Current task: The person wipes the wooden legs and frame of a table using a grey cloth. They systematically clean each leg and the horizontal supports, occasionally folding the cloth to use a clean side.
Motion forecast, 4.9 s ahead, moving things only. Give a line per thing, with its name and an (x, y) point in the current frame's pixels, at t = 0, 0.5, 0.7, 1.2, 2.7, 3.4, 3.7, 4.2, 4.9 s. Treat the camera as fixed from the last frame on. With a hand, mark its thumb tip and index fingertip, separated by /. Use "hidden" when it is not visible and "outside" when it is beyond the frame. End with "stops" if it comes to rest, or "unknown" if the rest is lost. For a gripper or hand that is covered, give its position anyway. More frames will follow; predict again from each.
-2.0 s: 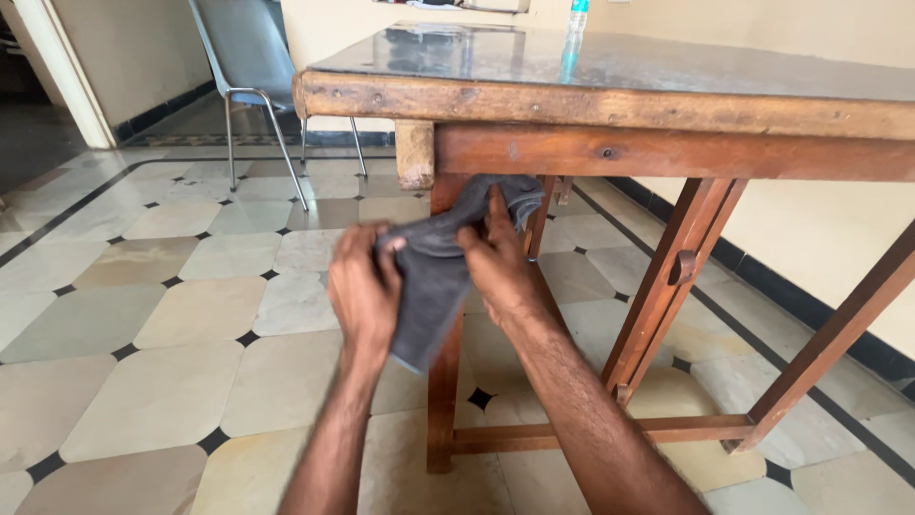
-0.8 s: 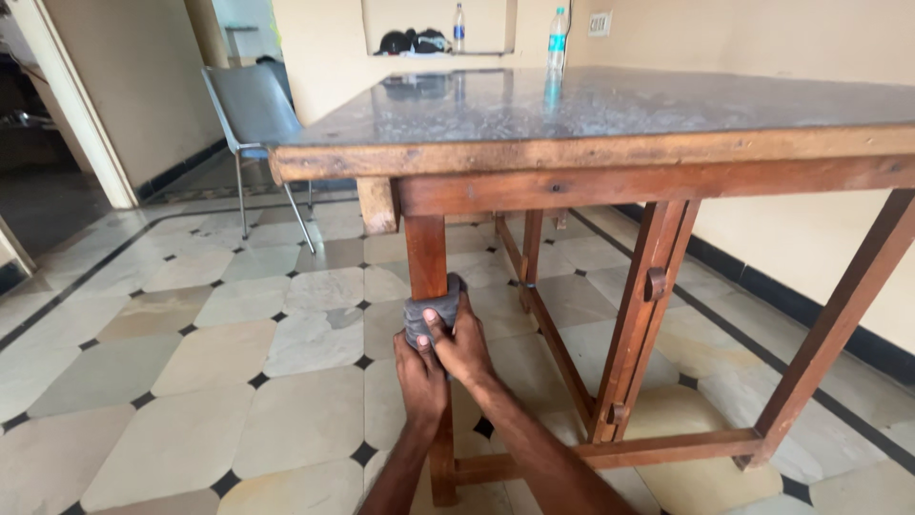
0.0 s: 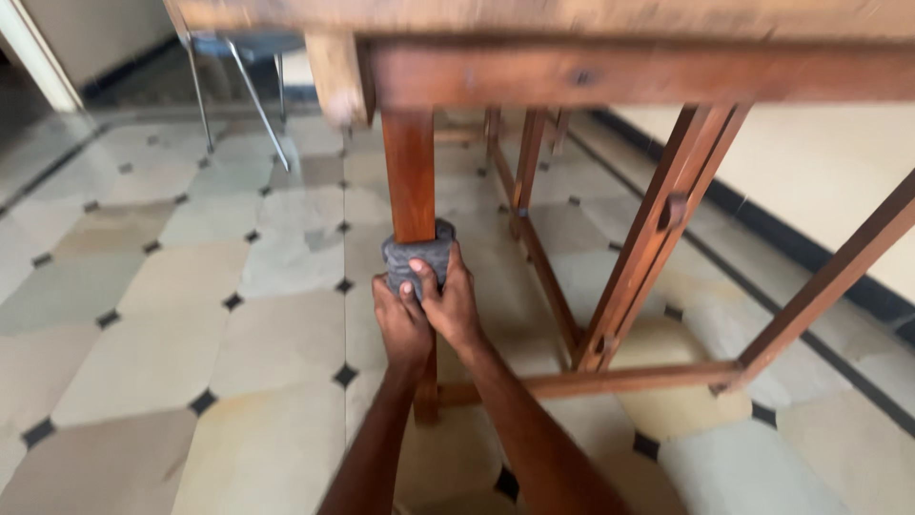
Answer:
grey cloth: (416, 260) (419, 353) (421, 371) (424, 378) (568, 369) (658, 361) (658, 357) (690, 350) (705, 259)
left hand: (407, 279)/(402, 278) (416, 371)/(406, 373) (418, 387)/(406, 389) (441, 387)/(409, 385) (577, 415)/(587, 386) (654, 393)/(649, 364) (668, 379)/(663, 348) (677, 375)/(689, 347) (659, 313)/(640, 267)
right hand: (415, 259)/(431, 244) (420, 361)/(436, 338) (422, 375)/(440, 349) (451, 384)/(450, 374) (611, 397)/(613, 379) (644, 375)/(668, 359) (676, 364)/(693, 364) (708, 358)/(720, 355) (719, 268)/(755, 242)

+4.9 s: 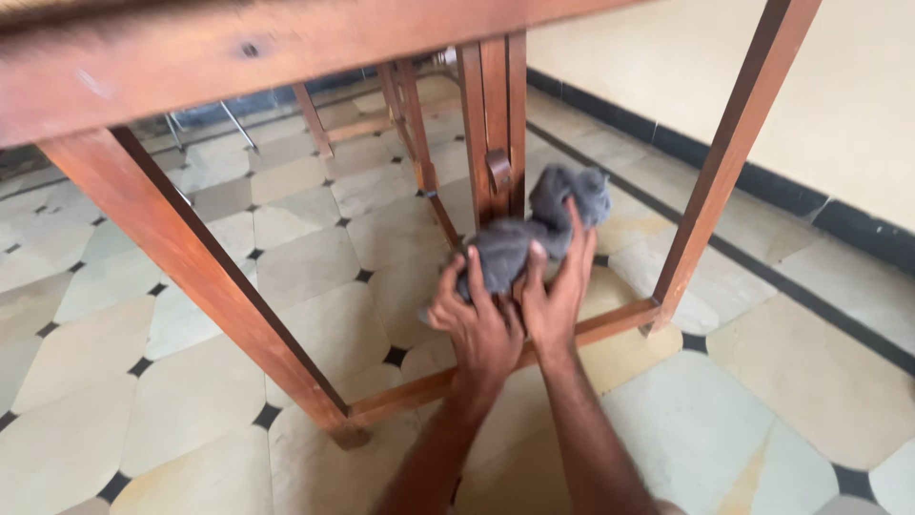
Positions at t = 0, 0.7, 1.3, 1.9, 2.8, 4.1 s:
grey cloth: (526, 236) (478, 198) (498, 155) outside outside outside
left hand: (506, 300)/(469, 259) (478, 233)/(450, 189) (471, 189)/(445, 157) (212, 31)/outside outside outside
right hand: (534, 246)/(561, 209) (487, 199)/(519, 154) (492, 162)/(525, 130) outside outside outside

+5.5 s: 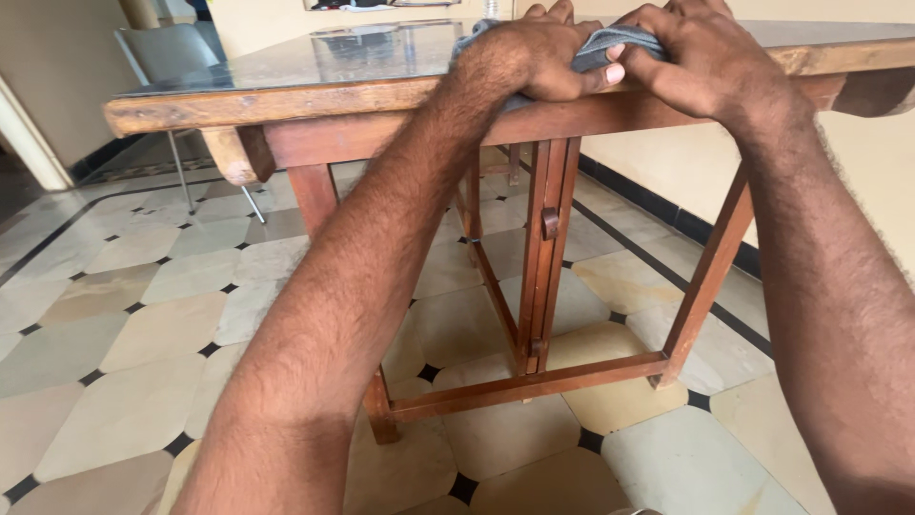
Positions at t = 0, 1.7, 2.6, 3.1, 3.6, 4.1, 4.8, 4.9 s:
grey cloth: (600, 46) (523, 149) (678, 204) (516, 307) (493, 360) (453, 427) (458, 434) (459, 433)
left hand: (608, 84)/(596, 28) (492, 188)/(514, 141) (562, 207)/(591, 177) (495, 321)/(493, 278) (452, 397)/(451, 392) (431, 387)/(453, 391) (431, 390)/(445, 390) (421, 383)/(434, 386)
right hand: (622, 56)/(630, 35) (572, 168)/(546, 132) (696, 190)/(711, 186) (564, 343)/(547, 296) (502, 310)/(499, 317) (454, 410)/(448, 381) (490, 410)/(489, 404) (493, 416)/(495, 409)

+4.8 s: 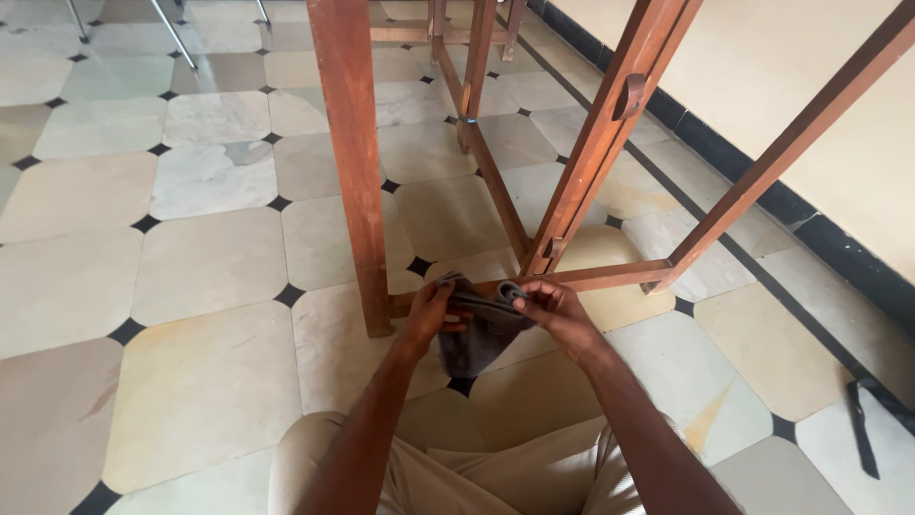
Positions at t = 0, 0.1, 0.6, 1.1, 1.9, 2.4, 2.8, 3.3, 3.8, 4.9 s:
grey cloth: (479, 326) (480, 325) (515, 354) (525, 327) (543, 297) (559, 286) (539, 320) (527, 330) (518, 329) (532, 315)
left hand: (449, 281)/(459, 282) (438, 273)/(448, 278) (476, 249)/(471, 252) (537, 273)/(536, 252) (477, 169)/(466, 206) (552, 261)/(555, 251) (521, 301)/(527, 287) (519, 280)/(526, 278) (501, 312)/(493, 315) (513, 305)/(500, 285)
right hand: (518, 304)/(515, 297) (522, 309)/(523, 302) (563, 362)/(536, 353) (559, 276)/(558, 267) (630, 192)/(629, 189) (637, 250)/(570, 254) (584, 260)/(571, 253) (596, 286)/(541, 290) (551, 315)/(544, 306) (564, 313)/(570, 278)

